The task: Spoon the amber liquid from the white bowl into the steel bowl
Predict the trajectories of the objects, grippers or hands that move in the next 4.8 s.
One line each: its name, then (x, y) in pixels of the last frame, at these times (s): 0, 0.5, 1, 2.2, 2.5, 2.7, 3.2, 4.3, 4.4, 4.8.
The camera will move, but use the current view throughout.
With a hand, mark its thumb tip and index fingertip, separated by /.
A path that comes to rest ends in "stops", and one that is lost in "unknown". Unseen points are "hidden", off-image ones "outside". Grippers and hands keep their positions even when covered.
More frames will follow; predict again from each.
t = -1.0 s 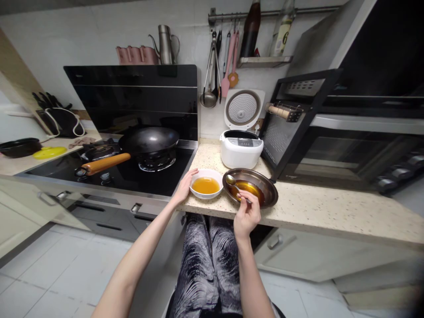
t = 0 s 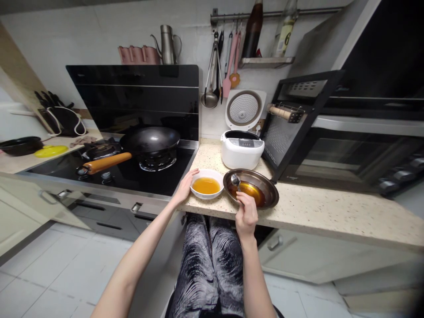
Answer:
small metal spoon: (237, 184) (216, 187) (215, 189) (222, 184) (232, 184) (233, 185) (233, 186) (214, 189) stops
right hand: (241, 203)/(235, 197) (224, 198)/(218, 196) (220, 195)/(215, 193) (234, 198)/(230, 197) (240, 199)/(237, 197) (239, 199)/(237, 197) (237, 205)/(227, 196) (220, 196)/(215, 194) stops

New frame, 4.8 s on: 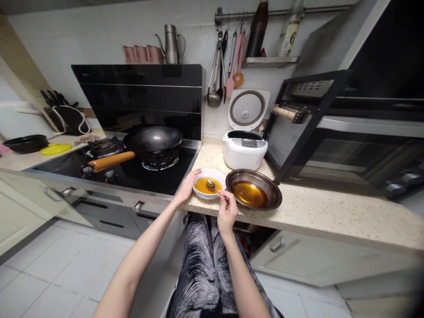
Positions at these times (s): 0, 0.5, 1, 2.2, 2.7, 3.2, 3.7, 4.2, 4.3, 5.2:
small metal spoon: (214, 187) (216, 188) (224, 185) (237, 188) (226, 184) (216, 189) (213, 186) (214, 187) (214, 187) (226, 183)
right hand: (223, 196)/(219, 194) (225, 199)/(221, 197) (236, 199)/(233, 198) (242, 206)/(231, 196) (233, 202)/(229, 199) (221, 196)/(216, 193) (222, 197)/(217, 195) (222, 199)/(220, 196) (223, 199)/(220, 197) (238, 197)/(233, 196)

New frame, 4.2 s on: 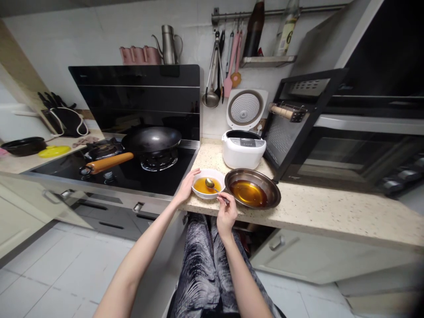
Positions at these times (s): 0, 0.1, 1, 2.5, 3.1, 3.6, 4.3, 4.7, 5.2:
small metal spoon: (213, 186) (213, 187) (225, 183) (251, 190) (241, 183) (214, 189) (213, 187) (213, 186) (218, 186)
right hand: (222, 198)/(219, 196) (223, 198)/(219, 197) (237, 196)/(232, 195) (261, 208)/(250, 206) (257, 205)/(248, 201) (222, 199)/(217, 198) (221, 196)/(217, 195) (223, 198)/(218, 197) (227, 196)/(223, 196)

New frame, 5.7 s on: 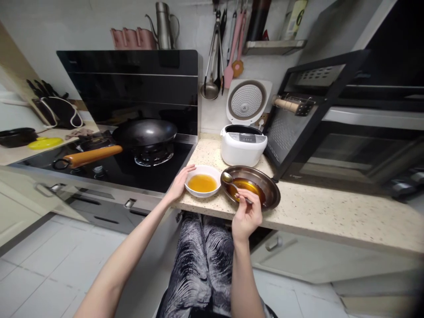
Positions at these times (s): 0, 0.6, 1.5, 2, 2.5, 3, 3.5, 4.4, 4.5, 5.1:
small metal spoon: (231, 182) (238, 185) (208, 185) (208, 187) (207, 184) (210, 185) (221, 184) (238, 185) (237, 186) (216, 183)
right hand: (242, 196)/(239, 195) (243, 203)/(234, 195) (217, 198)/(211, 195) (214, 193)/(209, 191) (215, 196)/(211, 194) (219, 198)/(214, 197) (233, 198)/(229, 196) (242, 204)/(232, 195) (242, 206)/(230, 195) (224, 201)/(219, 197)

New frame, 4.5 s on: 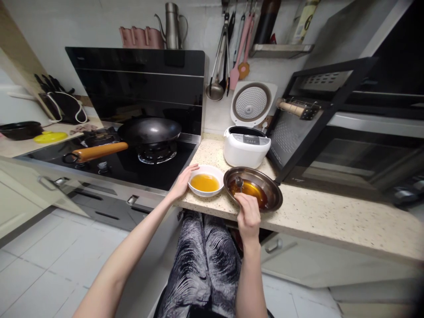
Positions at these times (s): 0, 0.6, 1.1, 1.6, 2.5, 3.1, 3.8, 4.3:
small metal spoon: (240, 186) (220, 183) (212, 187) (211, 185) (216, 185) (232, 183) (240, 186) (238, 184)
right hand: (244, 207)/(233, 195) (227, 200)/(222, 197) (217, 193)/(212, 191) (218, 194)/(214, 193) (224, 200)/(220, 198) (242, 199)/(239, 198) (243, 204)/(234, 195) (240, 203)/(236, 198)

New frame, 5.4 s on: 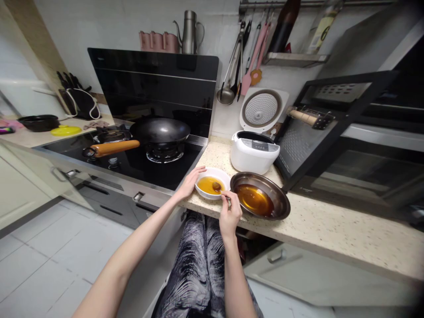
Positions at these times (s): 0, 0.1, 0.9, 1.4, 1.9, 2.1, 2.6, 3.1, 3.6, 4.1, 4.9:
small metal spoon: (219, 190) (219, 189) (224, 189) (232, 188) (244, 190) (244, 189) (245, 190) (235, 187) (218, 188) stops
right hand: (225, 196)/(221, 194) (225, 197)/(221, 194) (232, 202)/(228, 199) (243, 204)/(238, 202) (253, 205)/(249, 202) (252, 206)/(248, 200) (248, 209)/(240, 199) (243, 206)/(239, 202) (224, 198)/(218, 195) (224, 197)/(219, 195) (228, 201)/(223, 199)

